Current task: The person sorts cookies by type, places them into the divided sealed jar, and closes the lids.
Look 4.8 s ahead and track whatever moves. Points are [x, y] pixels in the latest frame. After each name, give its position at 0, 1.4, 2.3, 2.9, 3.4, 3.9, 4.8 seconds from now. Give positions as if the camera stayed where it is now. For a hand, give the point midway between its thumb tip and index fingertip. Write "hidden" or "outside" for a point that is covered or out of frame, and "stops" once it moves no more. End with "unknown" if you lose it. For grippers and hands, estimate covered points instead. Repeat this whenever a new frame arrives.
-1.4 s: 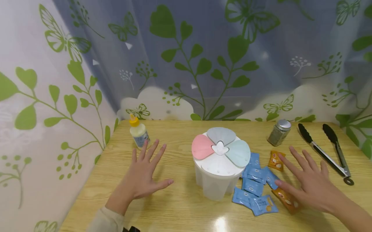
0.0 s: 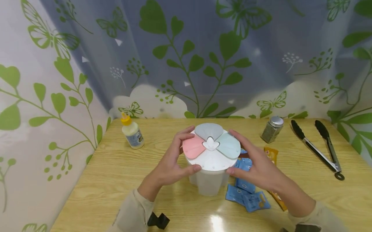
left hand: [197, 149] [199, 140] [197, 139] stops
right hand: [227, 148] [224, 139] [250, 156] [264, 178] [273, 185] [274, 186] [272, 192]

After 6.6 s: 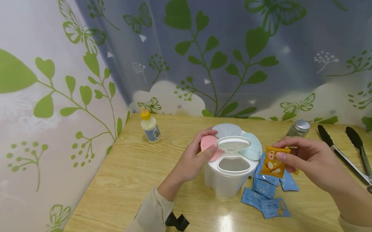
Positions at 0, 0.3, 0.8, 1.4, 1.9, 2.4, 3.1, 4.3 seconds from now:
orange cookie packet: [275, 162] [261, 152] [247, 150] hidden hidden hidden hidden hidden
orange cookie packet: [294, 169] [294, 169] [294, 169] [294, 169] [294, 169] [294, 169] [292, 161] [296, 153]
right hand: [272, 150] [262, 142] [251, 146] [250, 152] [272, 152] [280, 151] [286, 155] [291, 146]

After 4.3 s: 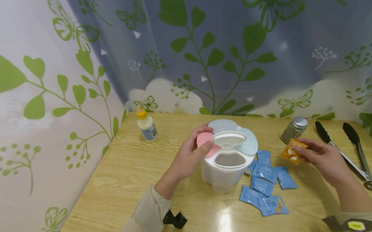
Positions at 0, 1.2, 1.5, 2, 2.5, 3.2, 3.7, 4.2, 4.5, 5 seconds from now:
orange cookie packet: [294, 151] [255, 139] [241, 144] hidden hidden hidden hidden hidden hidden hidden
left hand: [211, 136] [210, 136] [211, 136] [211, 136] [211, 137] [216, 143] [216, 147] [215, 143] [212, 139] [203, 131]
right hand: [288, 143] [258, 131] [246, 139] [246, 142] [249, 146] [240, 140] [240, 143] [241, 141] [243, 140] [242, 148]

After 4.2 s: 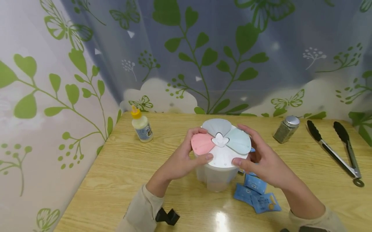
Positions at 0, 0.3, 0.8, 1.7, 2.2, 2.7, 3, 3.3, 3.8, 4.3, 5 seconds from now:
blue cookie packet: [257, 156] [257, 156] [257, 156] [257, 156] [257, 156] [257, 156] [257, 156] [257, 156] [257, 155] [261, 156] [261, 148]
left hand: [208, 142] [206, 138] [196, 130] [205, 141] [204, 137] stops
right hand: [234, 140] [236, 138] [235, 146] [231, 144] [237, 138] [254, 138] [255, 139] [253, 141] [254, 149] [256, 151] [257, 146]

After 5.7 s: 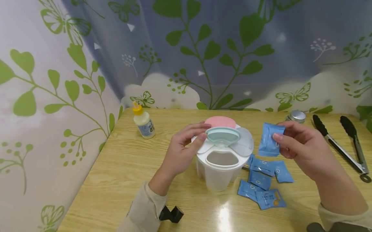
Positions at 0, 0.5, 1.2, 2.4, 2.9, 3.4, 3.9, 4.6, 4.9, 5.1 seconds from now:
blue cookie packet: [271, 140] [234, 144] hidden hidden hidden hidden hidden hidden hidden hidden
blue cookie packet: [282, 172] [282, 172] [282, 172] [282, 172] [282, 172] [282, 172] [285, 173] [282, 166] [276, 161] [268, 157]
right hand: [270, 134] [240, 141] [238, 152] [271, 157] [272, 162] [273, 164] [280, 161] [282, 154] [278, 151] [273, 147]

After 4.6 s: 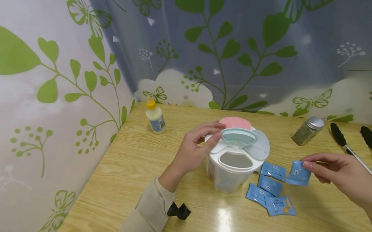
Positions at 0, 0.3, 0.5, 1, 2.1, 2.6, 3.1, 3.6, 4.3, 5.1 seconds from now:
blue cookie packet: [299, 173] [295, 168] [288, 163] [259, 149] hidden hidden hidden hidden hidden hidden
right hand: [298, 160] [295, 157] [289, 152] [270, 142] [254, 149] [269, 153] [277, 157] [275, 157] [274, 161] [275, 169]

